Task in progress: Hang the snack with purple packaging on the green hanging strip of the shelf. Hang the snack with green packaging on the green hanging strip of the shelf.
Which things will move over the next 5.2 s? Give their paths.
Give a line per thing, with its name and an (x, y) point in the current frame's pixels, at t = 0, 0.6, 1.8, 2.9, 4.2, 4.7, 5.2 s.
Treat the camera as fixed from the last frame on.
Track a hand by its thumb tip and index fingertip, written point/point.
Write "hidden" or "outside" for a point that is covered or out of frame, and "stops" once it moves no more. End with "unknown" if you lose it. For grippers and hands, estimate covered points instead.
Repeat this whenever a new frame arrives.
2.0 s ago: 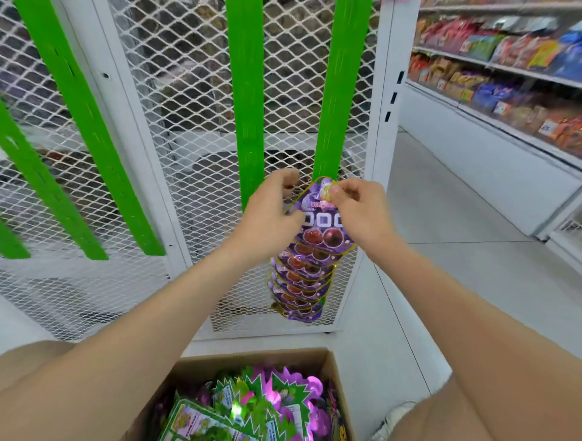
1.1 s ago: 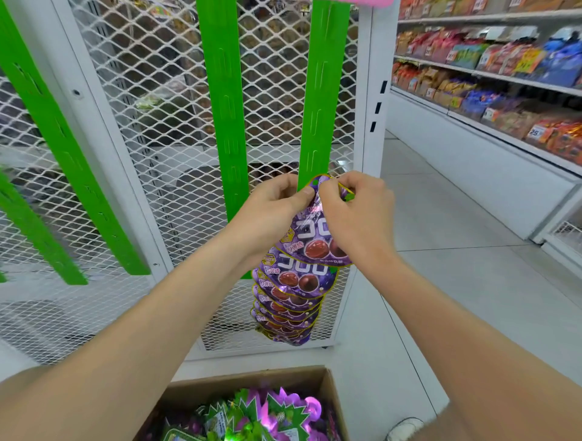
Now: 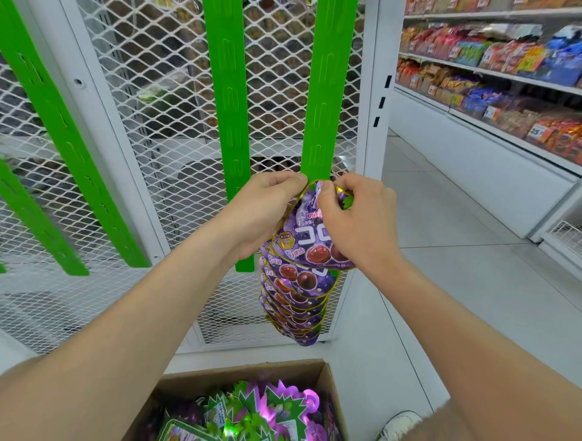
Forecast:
green cartoon candy packet: hidden hidden (261, 354) (243, 295) (226, 357) (221, 362) (229, 325)
left hand: (307, 181)/(316, 189) (270, 371)/(273, 365) (211, 367)/(203, 308) (221, 239)/(220, 260) (207, 293)/(217, 313) (211, 298)/(215, 318) (201, 315)/(208, 292)
right hand: (328, 180)/(341, 209) (327, 323)/(329, 322) (271, 341)/(259, 318) (234, 275)/(235, 250) (222, 306)/(233, 312) (230, 309)/(250, 320) (259, 347)/(276, 339)

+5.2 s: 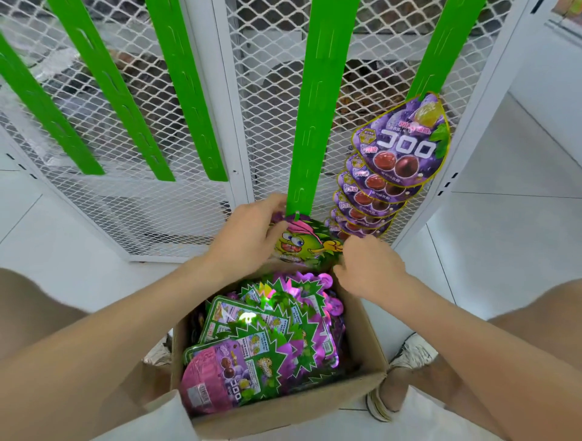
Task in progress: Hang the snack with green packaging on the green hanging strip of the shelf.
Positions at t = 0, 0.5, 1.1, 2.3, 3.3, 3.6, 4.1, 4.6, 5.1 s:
green cartoon candy packet: (302, 242) (294, 207) stops
green cartoon candy packet: (256, 359) (258, 360) (266, 305) (330, 209) (313, 222) (316, 231) (315, 217) (312, 222) (306, 226)
left hand: (286, 227)/(292, 207) (253, 333)/(255, 320) (286, 278)/(280, 275) (321, 160)/(320, 180) (314, 171)/(315, 187) (307, 169)/(307, 182) (311, 170)/(311, 183) (313, 179)/(314, 191) (293, 195)/(290, 170)
right hand: (333, 263)/(351, 258) (309, 317)/(328, 321) (294, 265)/(301, 268) (337, 177)/(337, 169) (318, 171)/(331, 173) (314, 183)/(327, 183) (327, 169)/(331, 162) (323, 173)/(332, 167) (329, 199)/(340, 184)

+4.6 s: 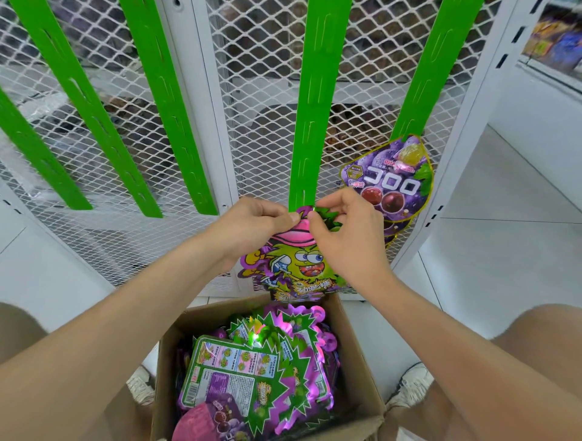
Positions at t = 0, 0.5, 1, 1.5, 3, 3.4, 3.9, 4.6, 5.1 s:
purple grape gummy pouch: (209, 422) (209, 422) (209, 437) (286, 318) (422, 129) (423, 141) (408, 163) (395, 147) (395, 147)
green cartoon candy packet: (301, 257) (296, 261) (308, 235) stops
green cartoon candy packet: (238, 376) (238, 376) (238, 376) (238, 376) hidden hidden hidden (244, 383) (254, 381)
left hand: (301, 217)/(302, 229) (281, 232)/(278, 207) (221, 405)/(232, 394) (281, 323)/(276, 319) (406, 101)/(418, 83) (431, 88)/(439, 97) (413, 99)/(436, 97) (246, 362)/(253, 337) (270, 346)/(270, 333)
right hand: (310, 211)/(319, 205) (318, 236)/(327, 221) (289, 368)/(286, 361) (298, 286)/(313, 321) (449, 76)/(455, 71) (462, 80)/(467, 78) (438, 109)/(451, 107) (316, 351)/(315, 335) (290, 316)/(314, 342)

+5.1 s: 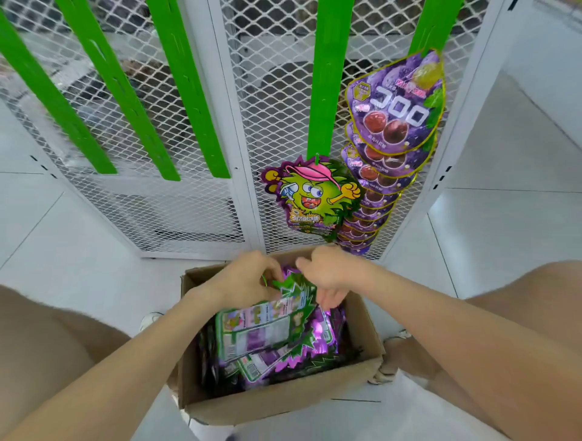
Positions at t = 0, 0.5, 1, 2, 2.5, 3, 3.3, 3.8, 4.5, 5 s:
green cartoon candy packet: (266, 322) (297, 269) (325, 179) (320, 166) (323, 168) (312, 178) (313, 156) stops
green cartoon candy packet: (268, 359) (268, 359) (268, 359) (268, 359) (268, 359) (268, 359) (268, 359) (280, 343) (307, 220) (330, 116)
left hand: (279, 294)/(280, 284) (312, 239)/(302, 242) (289, 146)/(301, 108) (318, 98)/(328, 120) (316, 99)/(325, 124) (304, 121)/(313, 125) (286, 229)/(288, 224) (291, 315)/(285, 309) (273, 190)/(287, 184) (312, 91)/(323, 56)
right hand: (297, 268)/(319, 291) (326, 229)/(326, 230) (347, 144)/(344, 118) (336, 103)/(346, 109) (336, 107)/(347, 115) (323, 131)/(334, 136) (312, 197)/(309, 195) (326, 272)/(338, 276) (315, 203)/(324, 203) (345, 83)/(351, 74)

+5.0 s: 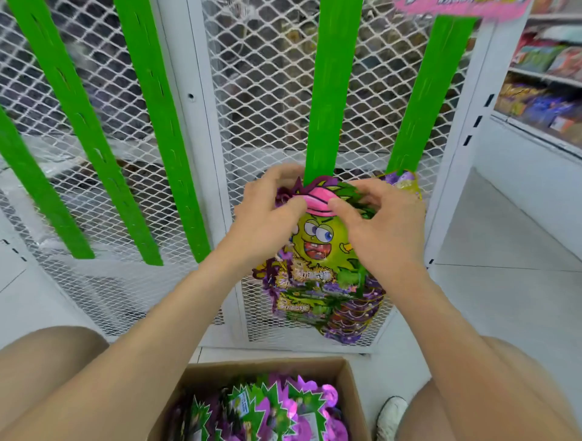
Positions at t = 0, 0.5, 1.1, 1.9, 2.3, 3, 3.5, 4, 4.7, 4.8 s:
green cartoon candy packet: (317, 236) (313, 249) (306, 258) (304, 268) stops
green cartoon candy packet: hidden hidden hidden outside (256, 430) (286, 383) (293, 311) (314, 204) (317, 207) (320, 206)
left hand: (300, 204)/(309, 172) (313, 179)/(312, 207) (297, 179)/(297, 218) (234, 419)/(272, 391) (260, 378)/(257, 373) (309, 351)/(299, 339) (271, 275)/(267, 283) (300, 175)/(300, 124) (320, 150)/(331, 162) (318, 151)/(326, 162)
right hand: (330, 196)/(336, 188) (329, 193)/(331, 202) (318, 201)/(322, 209) (310, 396)/(324, 402) (301, 371)/(315, 382) (304, 338)/(297, 341) (312, 281)/(317, 279) (332, 158)/(336, 139) (342, 146)/(348, 131) (342, 144)/(348, 127)

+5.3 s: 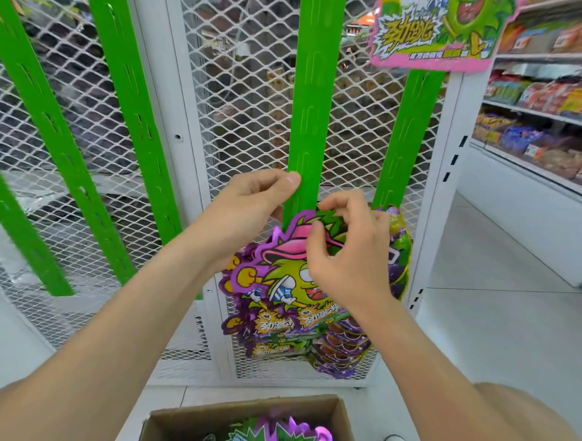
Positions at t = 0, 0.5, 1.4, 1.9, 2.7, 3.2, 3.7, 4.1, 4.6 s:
green cartoon candy packet: (296, 271) (301, 253) (295, 264) (283, 289) stops
green cartoon candy packet: hidden hidden hidden outside outside (233, 426) (260, 358) (303, 246) (312, 204)
left hand: (300, 176)/(311, 197) (309, 180)/(305, 201) (298, 195)/(298, 208) (249, 410)/(256, 402) (215, 440)/(220, 433) (227, 365)/(226, 357) (229, 283)/(214, 330) (247, 184)/(262, 168) (305, 139)/(313, 165)
right hand: (318, 226)/(325, 210) (332, 198)/(340, 184) (311, 211)/(324, 193) (288, 388)/(291, 390) (282, 417)/(286, 422) outside/(234, 366) (282, 312)/(288, 299) (328, 189)/(330, 209) (334, 129)/(327, 148)

